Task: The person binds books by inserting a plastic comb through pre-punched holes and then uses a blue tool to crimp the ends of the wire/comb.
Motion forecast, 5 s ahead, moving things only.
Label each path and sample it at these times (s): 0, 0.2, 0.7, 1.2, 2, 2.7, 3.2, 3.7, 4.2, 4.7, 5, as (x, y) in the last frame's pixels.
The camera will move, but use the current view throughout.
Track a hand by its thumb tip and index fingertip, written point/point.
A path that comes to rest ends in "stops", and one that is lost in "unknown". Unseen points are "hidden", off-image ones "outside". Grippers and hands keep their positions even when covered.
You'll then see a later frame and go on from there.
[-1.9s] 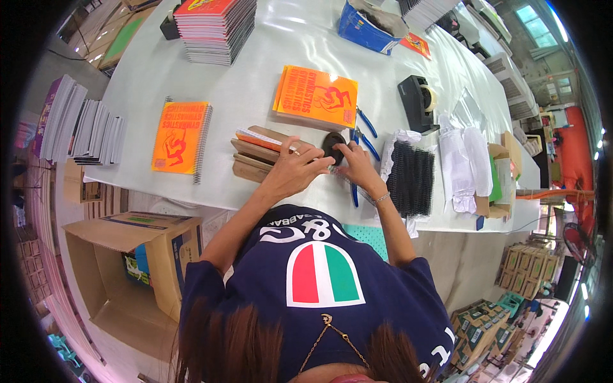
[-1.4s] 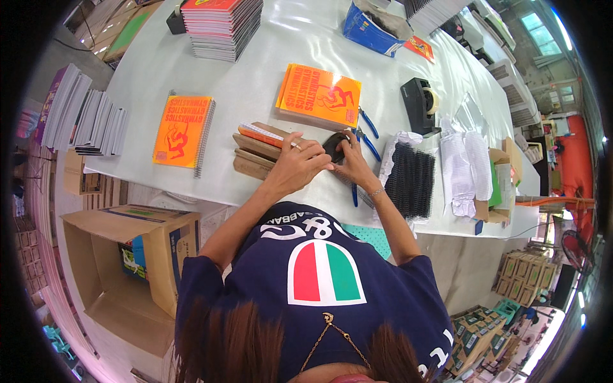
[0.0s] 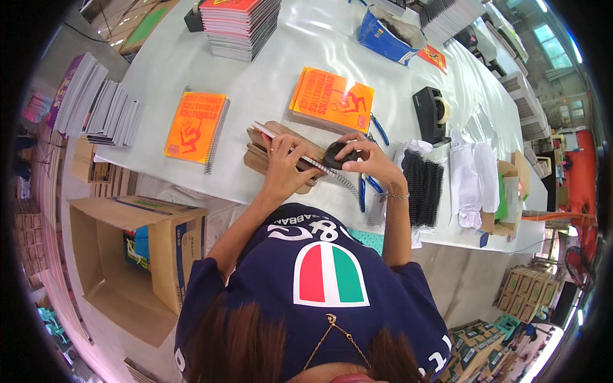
black rubber pad: (338, 155) (334, 168) (325, 174) (317, 162) (303, 148) (294, 136) (285, 125) (278, 124) (268, 113) (278, 122) (254, 141)
orange gymnastics notebook: (289, 150) (285, 151) (283, 150) (282, 149) (285, 150) (286, 147) (286, 145) (286, 143) (286, 142) (287, 142) (303, 148)
black spiral binding coil: (343, 180) (363, 192) (356, 196) (342, 184) (330, 173) (325, 162) (313, 156) (310, 153) (301, 147) (293, 142) (304, 145)
slotted cardboard book holder: (279, 159) (278, 159) (279, 159) (279, 159) (286, 161) (287, 161) (284, 159) (284, 158) (284, 158) (285, 156) (306, 163)
left hand: (313, 172)/(308, 155) (312, 174)/(307, 157) (312, 173)/(305, 150) (311, 170)/(301, 143) (285, 152)/(270, 122) (278, 144)/(258, 113) (262, 133)/(255, 109) (258, 127)/(257, 110) (257, 126)/(253, 106) (260, 128)/(255, 117) (274, 151)/(266, 150)
right hand: (349, 182)/(341, 168) (356, 200)/(340, 184) (344, 192)/(335, 182) (333, 174)/(329, 169) (313, 152)/(318, 148) (307, 135)/(311, 136) (284, 128)/(295, 129) (287, 114)/(289, 124) (276, 106)/(285, 117) (287, 123)/(289, 119) (346, 175)/(356, 162)

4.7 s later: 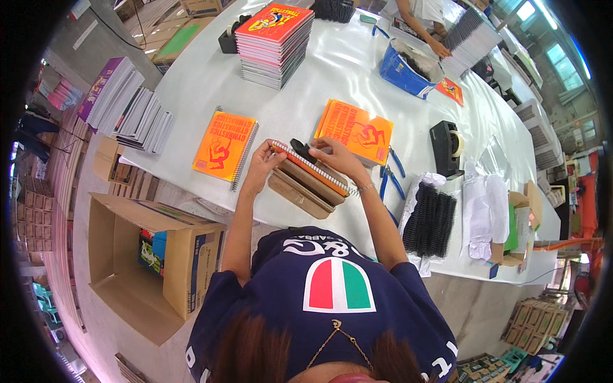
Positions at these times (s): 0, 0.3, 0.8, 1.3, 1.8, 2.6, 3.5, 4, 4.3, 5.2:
black rubber pad: (303, 150) (279, 166) (279, 166) (279, 166) (279, 166) (279, 166) (279, 166) (279, 166) (288, 159) (292, 145)
orange gymnastics notebook: (309, 169) (324, 176) (331, 177) (333, 177) (332, 177) (224, 147) stops
black spiral binding coil: (315, 169) (325, 173) (332, 175) (333, 174) (333, 174) (246, 158) stops
slotted cardboard book holder: (306, 183) (325, 190) (327, 191) (330, 190) (329, 189) (329, 188) (329, 188) (329, 188) (329, 188) (302, 188)
blue-handled crimping pliers: (386, 206) (378, 209) (342, 202) (302, 199) (361, 203) (372, 207) (377, 211) stops
orange gymnastics notebook: (356, 131) (356, 131) (356, 131) (356, 131) (356, 131) (356, 131) (357, 131) (400, 138) (399, 170) (299, 179)
left hand: (285, 154)/(281, 144) (297, 177)/(289, 175) (300, 182)/(301, 174) (297, 184)/(303, 173) (297, 184)/(301, 173) (192, 161)/(191, 157) (197, 161)/(195, 158) (225, 164)/(221, 157) (280, 159)/(276, 150) (277, 180)/(270, 154)
right hand: (311, 152)/(313, 148) (363, 204)/(373, 192) (337, 215)/(350, 191) (305, 215)/(311, 188) (359, 215)/(367, 196) (380, 201)/(393, 189) (385, 140)/(389, 139) (413, 154)/(419, 146) (417, 172)/(424, 162) (417, 196)/(426, 185)

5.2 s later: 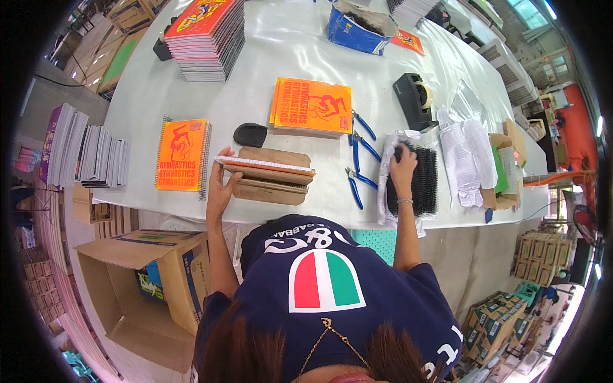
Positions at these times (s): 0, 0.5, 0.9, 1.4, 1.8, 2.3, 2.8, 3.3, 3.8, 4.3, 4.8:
black rubber pad: (250, 135) (250, 135) (250, 135) (250, 135) (250, 135) (250, 135) (243, 136) (301, 146) (317, 158) (319, 157) (328, 157)
black spiral binding coil: hidden (409, 156) (354, 157) (332, 173) (334, 175) (346, 200) (344, 185) (337, 181) (332, 175) (339, 181) (333, 179)
left hand: (243, 175)/(229, 150) (263, 173)/(238, 153) (320, 175)/(307, 161) (315, 173)/(308, 166) (318, 173)/(309, 163) (315, 183)/(316, 173) (317, 181)/(315, 171) (314, 178)/(314, 171) (316, 180)/(312, 171) (314, 180)/(314, 169) (308, 178)/(295, 164)
right hand: (394, 157)/(401, 143) (409, 155)/(411, 149) (359, 160)/(356, 152) (328, 177)/(324, 168) (326, 174)/(325, 169) (322, 148)/(319, 157) (263, 144)/(239, 144) (303, 158)/(295, 139) (319, 177)/(312, 149) (332, 158)/(314, 142) (360, 147)/(318, 145)

